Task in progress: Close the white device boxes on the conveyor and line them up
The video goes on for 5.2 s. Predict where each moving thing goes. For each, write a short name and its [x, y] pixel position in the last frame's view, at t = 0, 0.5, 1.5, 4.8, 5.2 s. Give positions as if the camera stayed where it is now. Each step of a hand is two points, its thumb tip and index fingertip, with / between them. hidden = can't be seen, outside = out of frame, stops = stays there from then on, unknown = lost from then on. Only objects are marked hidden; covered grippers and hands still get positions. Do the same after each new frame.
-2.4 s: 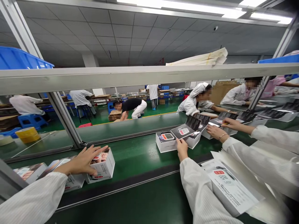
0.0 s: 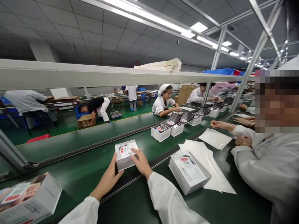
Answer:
white device box: [126, 154] [116, 159] hidden hidden hidden
white device box: [188, 171] [188, 171] [188, 171] [64, 187] [70, 195]
left hand: [122, 167]/[115, 152] [112, 168]/[118, 145] [84, 183]/[84, 160] [76, 201]/[31, 196] outside/[20, 213]
right hand: [131, 155]/[130, 148] [129, 150]/[124, 150] [124, 156]/[122, 159] [74, 181]/[94, 157] [76, 201]/[92, 163]

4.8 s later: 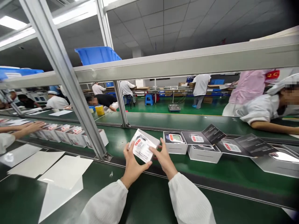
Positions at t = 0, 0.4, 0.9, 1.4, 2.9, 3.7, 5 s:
white device box: [143, 146] [144, 154] [132, 171] [125, 181] stops
white device box: [175, 142] [175, 142] [175, 142] [175, 142] [124, 137] [70, 131] [70, 131]
white device box: [204, 153] [204, 153] [204, 153] [204, 153] [158, 140] [149, 140] [83, 133]
white device box: [278, 165] [278, 165] [278, 165] [278, 165] [278, 165] [278, 165] [167, 136]
left hand: [149, 160]/[132, 141] [143, 171]/[128, 147] [120, 164]/[129, 164] [128, 163]/[132, 148] [125, 142]/[134, 128] [143, 161]/[144, 141] [154, 140]/[159, 126]
right hand: [150, 147]/[161, 136] [151, 161]/[162, 141] [171, 157]/[169, 152] unknown

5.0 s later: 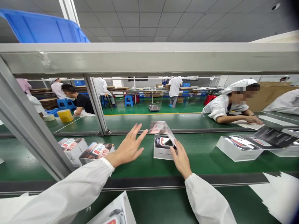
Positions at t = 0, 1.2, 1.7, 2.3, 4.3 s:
white device box: [164, 146] [5, 159] stops
white device box: [238, 148] [152, 153] [153, 154] [146, 150] [71, 151]
white device box: [283, 147] [283, 147] [283, 147] [283, 147] [156, 149]
left hand: [143, 148]/[148, 131] [148, 156]/[149, 142] [140, 154]/[141, 143] [134, 166]/[141, 149] [149, 152]/[160, 134]
right hand: [173, 148]/[175, 140] [175, 147]/[177, 155] [172, 150]/[171, 146] [155, 147]/[154, 144] [168, 144]/[165, 142]

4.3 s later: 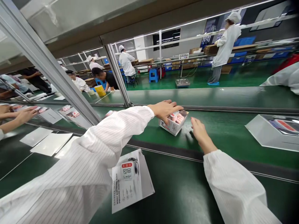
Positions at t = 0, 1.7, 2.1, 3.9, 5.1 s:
white device box: [131, 180] [201, 183] [165, 157] [139, 128] [84, 119]
white device box: [174, 121] [67, 113] stops
white device box: [276, 132] [276, 132] [276, 132] [192, 125] [170, 128]
left hand: [167, 124]/[182, 109] [188, 176]/[177, 131] [173, 172]/[186, 138] [156, 131]/[157, 106] [167, 132]/[171, 116]

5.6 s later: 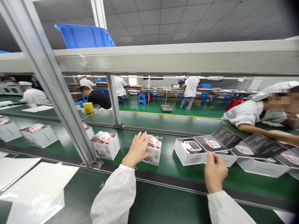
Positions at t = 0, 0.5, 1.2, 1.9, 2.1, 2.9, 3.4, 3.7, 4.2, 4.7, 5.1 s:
white device box: [152, 150] [126, 144] stops
white device box: [189, 151] [180, 149] [174, 147] [157, 152] [158, 152] [148, 152] stops
white device box: [223, 157] [223, 157] [223, 157] [190, 146] [190, 147] [192, 148] [181, 153] [166, 153] [163, 153] stops
white device box: [262, 166] [262, 166] [262, 166] [262, 166] [262, 166] [262, 166] [262, 166] [197, 149] [197, 149] [212, 162] [180, 160]
left hand: [153, 155]/[155, 136] [172, 159]/[173, 142] [161, 156]/[163, 141] [153, 156]/[159, 141] [156, 151]/[159, 136] [168, 154]/[171, 138] [166, 156]/[171, 138] [159, 153]/[161, 137] [178, 155]/[176, 138] [181, 167]/[190, 145] [171, 158]/[176, 141]
right hand: [209, 153]/[206, 154] [196, 148]/[196, 151] [180, 151]/[181, 146] [197, 153]/[193, 157] unknown

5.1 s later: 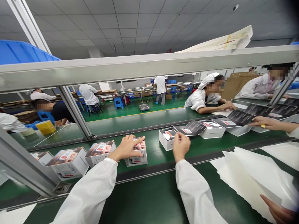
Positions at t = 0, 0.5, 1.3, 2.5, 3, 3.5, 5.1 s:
white device box: [136, 153] [68, 161] stops
white device box: [168, 138] [165, 139] [159, 145] [113, 155] stops
white device box: [212, 129] [212, 129] [212, 129] [212, 129] [212, 129] [168, 135] [154, 146]
left hand: [142, 154]/[144, 138] [156, 151]/[156, 136] [154, 156]/[160, 137] unknown
right hand: [178, 136]/[177, 135] [179, 137]/[178, 133] [167, 139]/[162, 138] [165, 144]/[163, 145] [164, 143]/[162, 145] [186, 137]/[186, 139] [160, 143]/[158, 143]

